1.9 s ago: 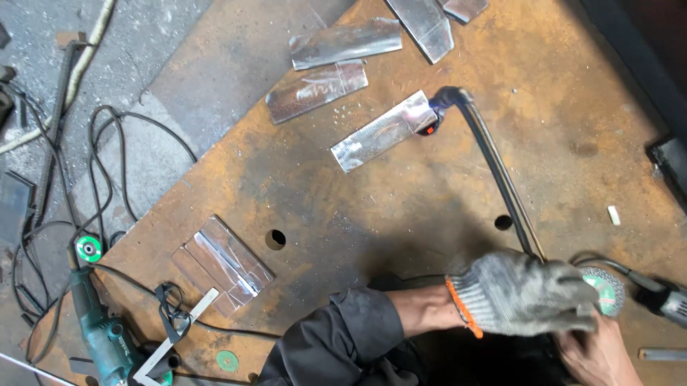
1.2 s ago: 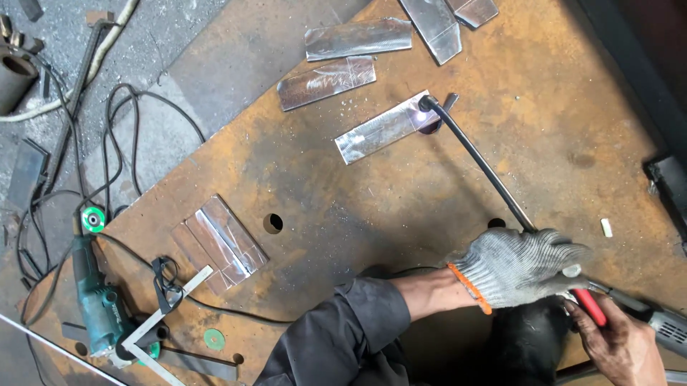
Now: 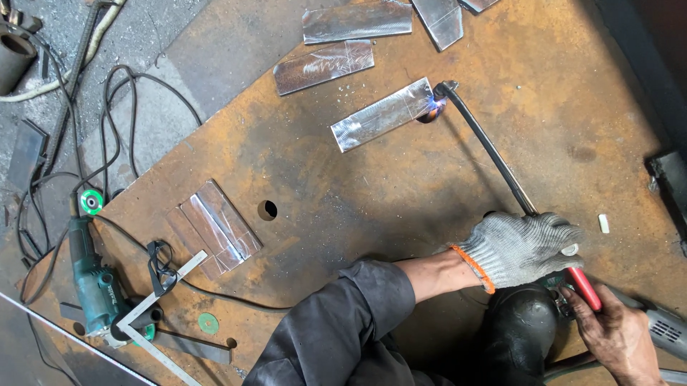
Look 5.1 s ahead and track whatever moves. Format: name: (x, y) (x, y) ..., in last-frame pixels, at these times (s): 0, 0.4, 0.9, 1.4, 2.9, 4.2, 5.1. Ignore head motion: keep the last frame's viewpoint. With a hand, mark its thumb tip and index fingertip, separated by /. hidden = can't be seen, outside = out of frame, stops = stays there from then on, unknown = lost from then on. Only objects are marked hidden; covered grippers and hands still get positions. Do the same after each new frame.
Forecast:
left hand: (577, 264)/(574, 239) (575, 258)/(575, 235) (576, 260)/(584, 230) (577, 264)/(588, 230) (582, 267)/(571, 242) (576, 267)/(567, 240) (578, 271)/(561, 238)

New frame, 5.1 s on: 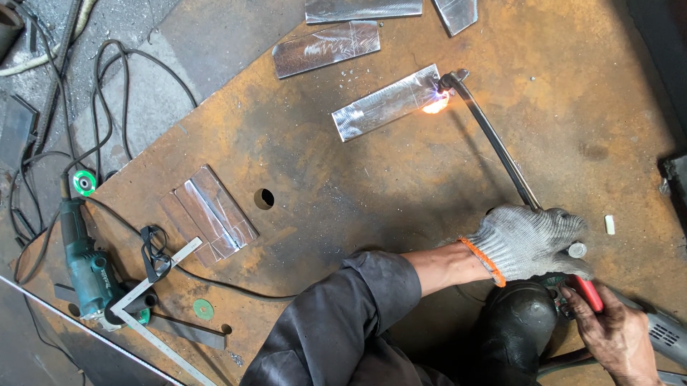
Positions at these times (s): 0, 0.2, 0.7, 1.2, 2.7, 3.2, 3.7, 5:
left hand: (585, 272)/(569, 237) (586, 272)/(568, 237) (588, 275)/(566, 240) (587, 275)/(567, 238) (584, 277)/(570, 234) (579, 273)/(570, 230) (583, 277)/(563, 236) (580, 277)/(555, 242)

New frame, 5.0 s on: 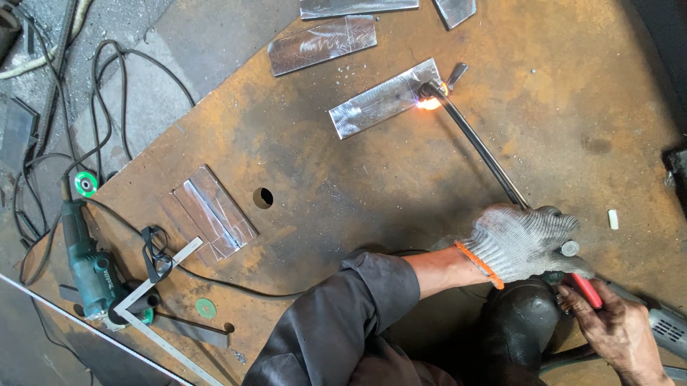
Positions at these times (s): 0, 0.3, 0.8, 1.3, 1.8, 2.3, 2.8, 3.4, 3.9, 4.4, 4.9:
gas cutting torch with red handle: (516, 195) (515, 195) (515, 195) (514, 195) (516, 194) (535, 184) (595, 165) (600, 167) (633, 164) (587, 173) (548, 183)
shiny silver steel plate: (384, 99) (384, 99) (384, 99) (384, 99) (384, 99) (384, 99) (384, 99) (386, 89) (397, 101) (380, 120) (384, 114)
left hand: (583, 275)/(557, 239) (582, 277)/(557, 238) (580, 273)/(560, 236) (581, 273)/(554, 239) (582, 272)/(568, 233) (595, 282)/(591, 255) (415, 144)/(384, 115) (384, 134)/(377, 119) (374, 136)/(369, 128) (399, 151)/(390, 147) (393, 137)/(379, 112)
right hand: (568, 299)/(575, 286) (570, 301)/(573, 285) (566, 297)/(574, 285) (566, 296)/(574, 283) (566, 297)/(573, 282) (573, 301)/(581, 292) (584, 296)/(589, 287) (584, 296)/(588, 285) (594, 295)/(598, 287) (581, 295)/(584, 287) (571, 296)/(580, 287)

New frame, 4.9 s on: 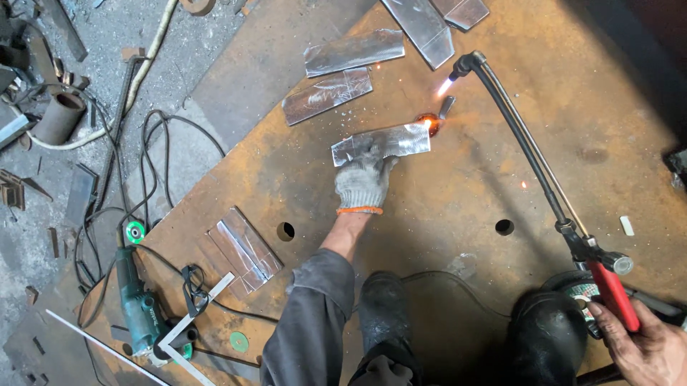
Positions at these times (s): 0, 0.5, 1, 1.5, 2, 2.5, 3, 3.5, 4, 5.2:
gas cutting torch with red handle: (554, 193) (521, 204) (521, 209) (518, 205) (522, 204) (517, 201) (517, 200) (519, 201) (520, 201) (515, 205)
left hand: (394, 163)/(379, 143) (555, 287)/(549, 238) (569, 274)/(566, 242) (571, 270)/(567, 235) (571, 273)/(572, 241) (565, 269)/(567, 237) (555, 270)/(561, 238) (517, 256)/(522, 230) (492, 247)/(496, 224) (568, 271)/(563, 237)
right hand: (595, 308)/(604, 298) (586, 311)/(598, 301) (582, 307)/(591, 293) (581, 303)/(593, 294) (580, 302)/(598, 299) (579, 300)/(597, 298) (580, 302)/(595, 296) (581, 302)/(596, 294) stops

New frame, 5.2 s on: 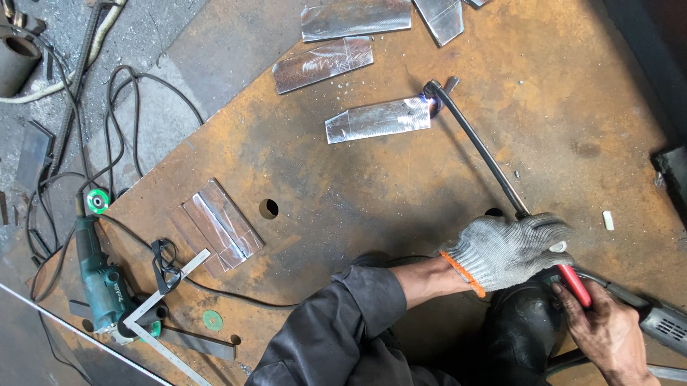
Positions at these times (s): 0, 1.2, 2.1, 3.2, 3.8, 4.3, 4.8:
left hand: (562, 265)/(558, 231) (457, 240)/(459, 221) (554, 266)/(547, 238) (562, 267)/(546, 241) (561, 266)/(548, 237) (557, 264)/(545, 236) (572, 273)/(559, 242)

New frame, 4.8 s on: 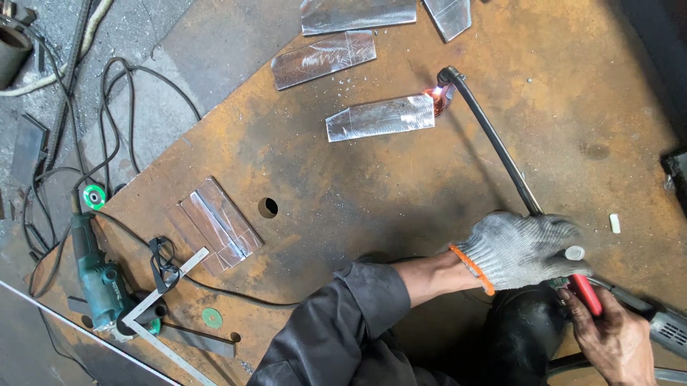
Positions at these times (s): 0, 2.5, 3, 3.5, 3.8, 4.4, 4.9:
gas cutting torch with red handle: (525, 193) hidden (591, 150) (601, 160) (610, 168) (563, 180) (557, 189)
rusty brown steel plate with bright edge: (225, 217) (293, 235) (327, 253) (389, 118) (410, 106) (414, 127) (422, 131)
left hand: (581, 274)/(568, 240) (308, 204)/(274, 178) (346, 259)/(316, 227) (378, 167)/(342, 126) (390, 152)/(364, 111) (389, 174)/(390, 149) (389, 172)/(393, 146)

